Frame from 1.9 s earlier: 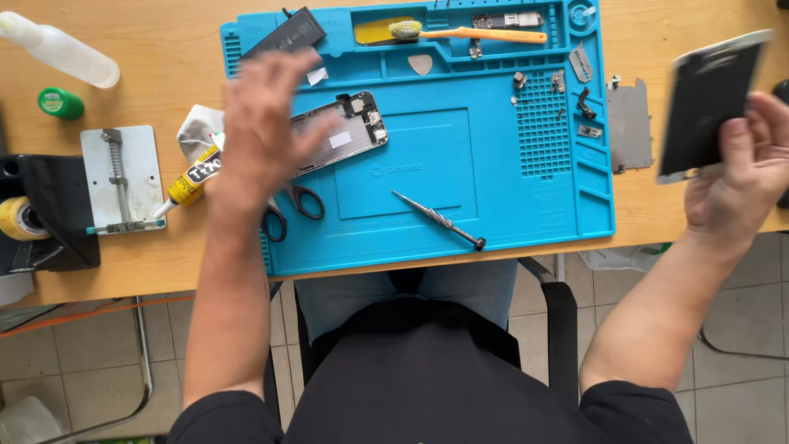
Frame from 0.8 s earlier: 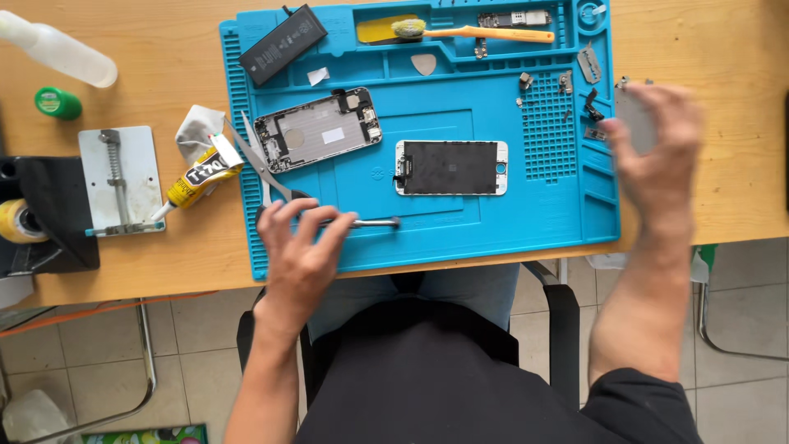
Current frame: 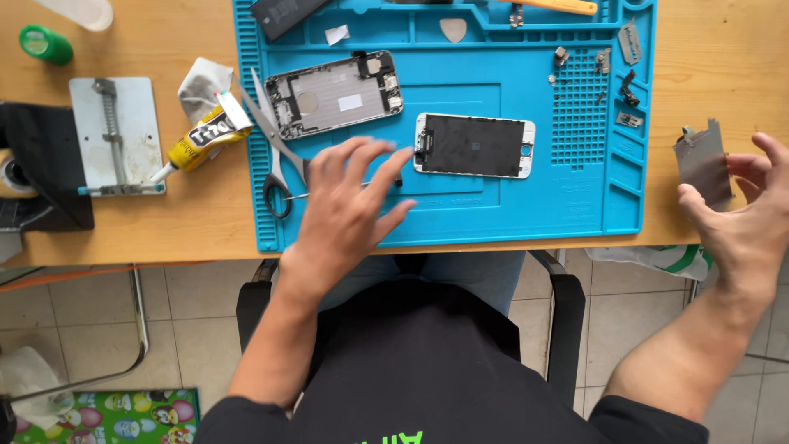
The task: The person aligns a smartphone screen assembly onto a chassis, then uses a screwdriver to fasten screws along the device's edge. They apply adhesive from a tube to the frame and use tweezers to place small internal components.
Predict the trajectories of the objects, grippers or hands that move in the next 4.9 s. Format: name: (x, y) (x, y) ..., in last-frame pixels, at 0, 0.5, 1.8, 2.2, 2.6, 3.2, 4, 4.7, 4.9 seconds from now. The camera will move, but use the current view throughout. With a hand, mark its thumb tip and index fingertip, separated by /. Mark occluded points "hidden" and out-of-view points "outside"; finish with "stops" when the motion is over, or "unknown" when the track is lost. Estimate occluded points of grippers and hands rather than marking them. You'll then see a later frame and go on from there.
white-framed phone screen assembly: (473, 146) (465, 155) (469, 155) (482, 152) (483, 152) (487, 151) (475, 166) stops
gray metal screen backplate: (704, 166) (504, 149) (472, 154) (484, 152) (486, 152) (488, 152) (476, 166) stops
left hand: (413, 199)/(407, 153) (438, 176)/(435, 133) (423, 170)/(426, 137) (471, 195)/(468, 122) (473, 188)/(476, 122) (475, 184)/(483, 138) (449, 201)/(462, 142) (456, 208)/(488, 175) (457, 207)/(489, 174)
right hand: (684, 189)/(752, 137) (509, 176)/(507, 138) (480, 176)/(464, 161) (533, 140)/(532, 107) (518, 152)/(529, 114) (555, 136)/(546, 114) (559, 158)/(551, 142) (549, 159)/(534, 153) (549, 158)/(536, 153)

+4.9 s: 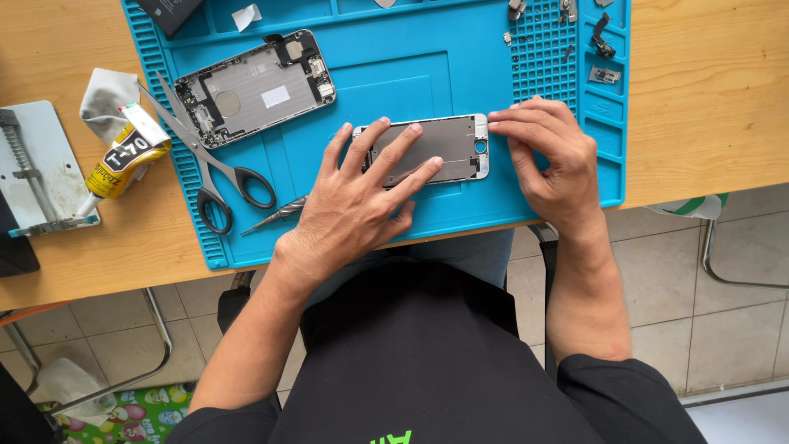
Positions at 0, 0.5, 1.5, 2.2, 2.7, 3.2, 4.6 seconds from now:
white-framed phone screen assembly: (423, 152) (424, 151) (424, 149) (445, 185) (441, 197) (441, 191) (320, 200)
silver precision screwdriver with black cap: (293, 207) (293, 207) (293, 207) (293, 207) (293, 207) (293, 207) (408, 116)
small home button with flex cable: (565, 10) (565, 10) (596, 11) (525, 151) hidden hidden hidden
left hand: (412, 198)/(440, 158) (410, 198)/(438, 160) (425, 180)/(402, 105) (431, 188)/(436, 180) (444, 190)/(434, 191) (431, 181)/(433, 184) (291, 205)/(287, 208)
right hand: (507, 131)/(491, 126) (597, 87)/(589, 69) (585, 3)/(592, 5) (528, 142)/(526, 140) (461, 191)/(459, 188) (460, 184)/(458, 184) (408, 140)/(403, 92)

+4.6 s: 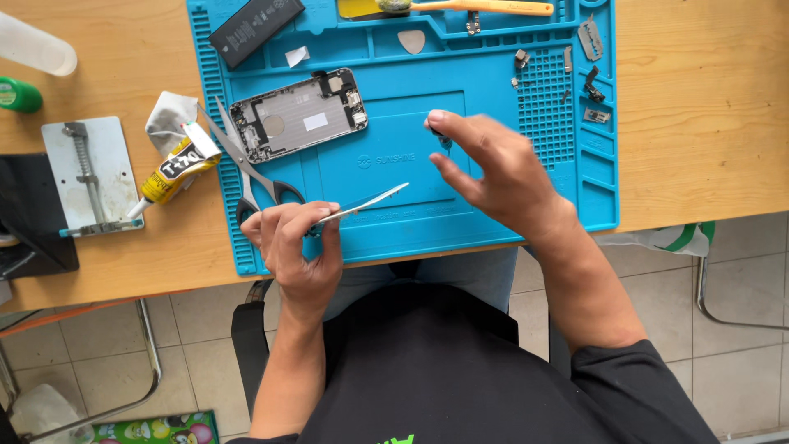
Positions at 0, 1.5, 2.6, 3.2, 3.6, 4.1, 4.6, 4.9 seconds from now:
white-framed phone screen assembly: (357, 207) (400, 196) stops
silver precision screwdriver with black cap: (440, 137) (479, 156) (481, 156) (485, 154) (487, 154) (480, 156) (471, 154) (466, 155)
left hand: (331, 211)/(328, 213) (395, 183)/(390, 189) (394, 182)/(394, 182) (397, 185)/(394, 189) (398, 184)/(395, 188) (392, 181)/(393, 185) stops
right hand: (432, 161)/(436, 119) (458, 162)/(555, 145) (462, 163)/(557, 145) (464, 160)/(562, 144) (466, 160)/(566, 143) (450, 162)/(534, 123) (439, 160)/(523, 112) (437, 159)/(514, 118)

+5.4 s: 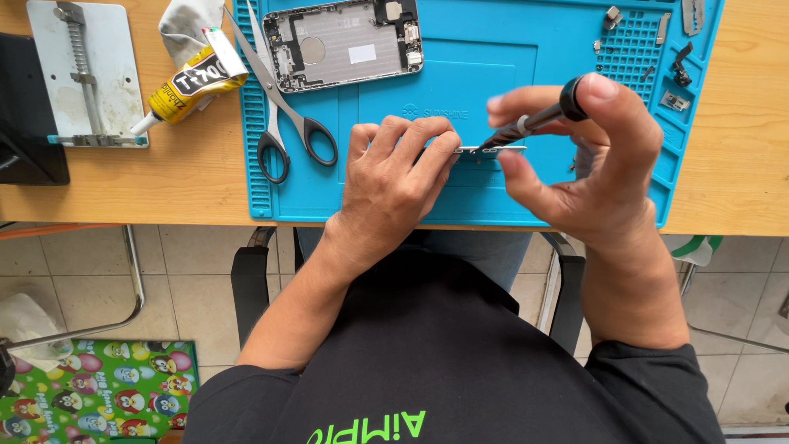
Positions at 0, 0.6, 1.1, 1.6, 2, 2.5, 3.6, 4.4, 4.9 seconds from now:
white-framed phone screen assembly: (461, 149) (461, 150) (461, 156) (460, 152) (460, 152) (464, 150) (486, 173) (494, 187) (495, 188)
silver precision screwdriver with black cap: (525, 126) (526, 126) (526, 130) (530, 128) (524, 129) (569, 98) (641, 181) (660, 216) (659, 215)
left hand: (452, 136)/(450, 144) (451, 136)/(450, 144) (456, 143)/(450, 149) (455, 140)/(452, 145) (453, 138)/(450, 146) (451, 131)/(449, 142) (491, 195)/(488, 191) (494, 217)/(499, 206) (498, 219)/(499, 210)
right hand: (499, 154)/(583, 96) (491, 141)/(581, 91) (492, 152)/(588, 97) (494, 154)/(595, 100) (495, 142)/(583, 100) (526, 108)/(666, 45) (589, 180)/(752, 178) (629, 224)/(770, 244) (626, 223)/(762, 239)

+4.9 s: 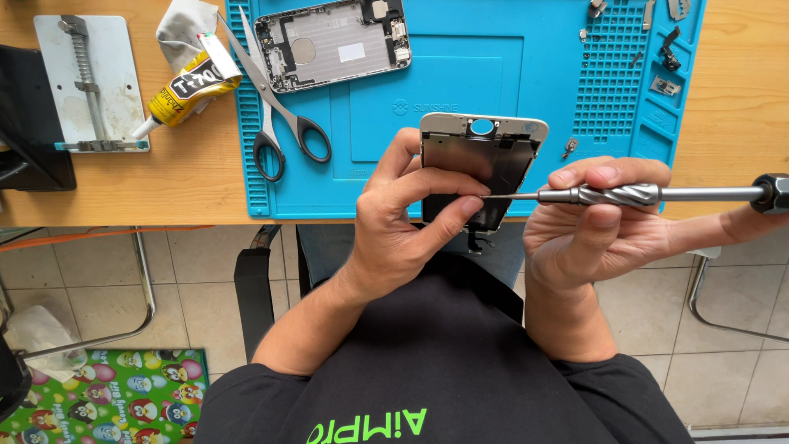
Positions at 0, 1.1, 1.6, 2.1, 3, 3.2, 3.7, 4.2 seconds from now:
white-framed phone screen assembly: (476, 170) (467, 167) (471, 165) (472, 165) (440, 185) stops
gray metal screen backplate: (475, 171) (466, 168) (469, 167) (471, 168) (440, 187) stops
silver precision screwdriver with black cap: (646, 195) (643, 196) (645, 197) (644, 199) (655, 250) (650, 248) (636, 236) (630, 222)
left hand: (479, 200)/(481, 191) (470, 196)/(472, 191) (474, 196)/(475, 190) (474, 191)/(475, 188) (469, 208)/(414, 150) (468, 210)/(416, 151) (471, 205)/(418, 150) (478, 202)/(427, 153)
right hand: (611, 203)/(751, 214) (599, 193)/(728, 204) (571, 190)/(651, 198) (578, 195)/(659, 205) (608, 236)/(753, 260) (610, 241)/(753, 267) (603, 236)/(755, 269) (616, 243)/(749, 241)

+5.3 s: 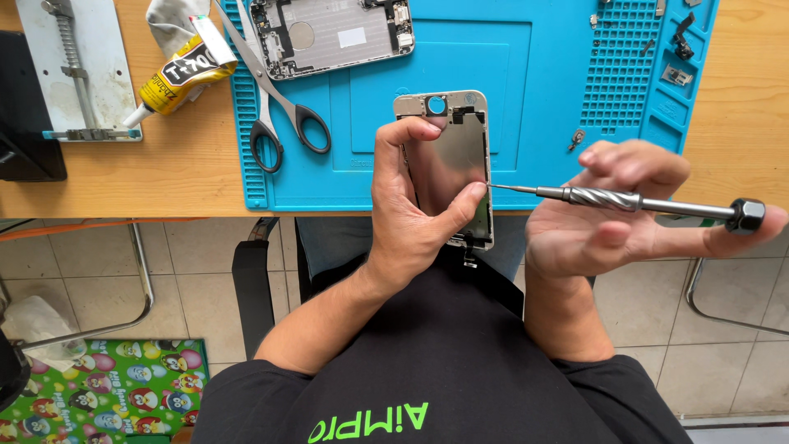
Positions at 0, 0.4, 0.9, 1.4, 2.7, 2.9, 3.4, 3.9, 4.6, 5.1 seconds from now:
white-framed phone screen assembly: (446, 169) (443, 165) (440, 165) (466, 144) (452, 145) stops
gray metal screen backplate: (446, 171) (443, 168) (440, 168) (468, 142) (454, 145) (454, 144) (454, 145) (454, 146) (455, 146) (461, 149)
silver precision screwdriver with black cap: (624, 201) (616, 197) (611, 193) (768, 108) (729, 81) stops
small home button with flex cable: (576, 139) (576, 139) (576, 139) (576, 139) (515, 143) (516, 141) (516, 141) (514, 142) (513, 143) (516, 150)
left hand: (479, 185)/(432, 136) (477, 181)/(431, 133) (474, 179)/(433, 138) (468, 153)/(510, 90) (420, 154)/(415, 116) (419, 154)/(414, 113) (421, 154)/(419, 120) (420, 153)/(418, 119) (421, 152)/(419, 120) (469, 193)/(473, 105)
right hand: (639, 212)/(702, 209) (655, 216)/(692, 211) (669, 213)/(667, 200) (785, 84)/outside (507, 154)/(517, 159) (514, 160)/(515, 155) (514, 163)/(507, 153) (528, 168)/(510, 164) (530, 174)/(507, 164) (536, 179)/(510, 166)

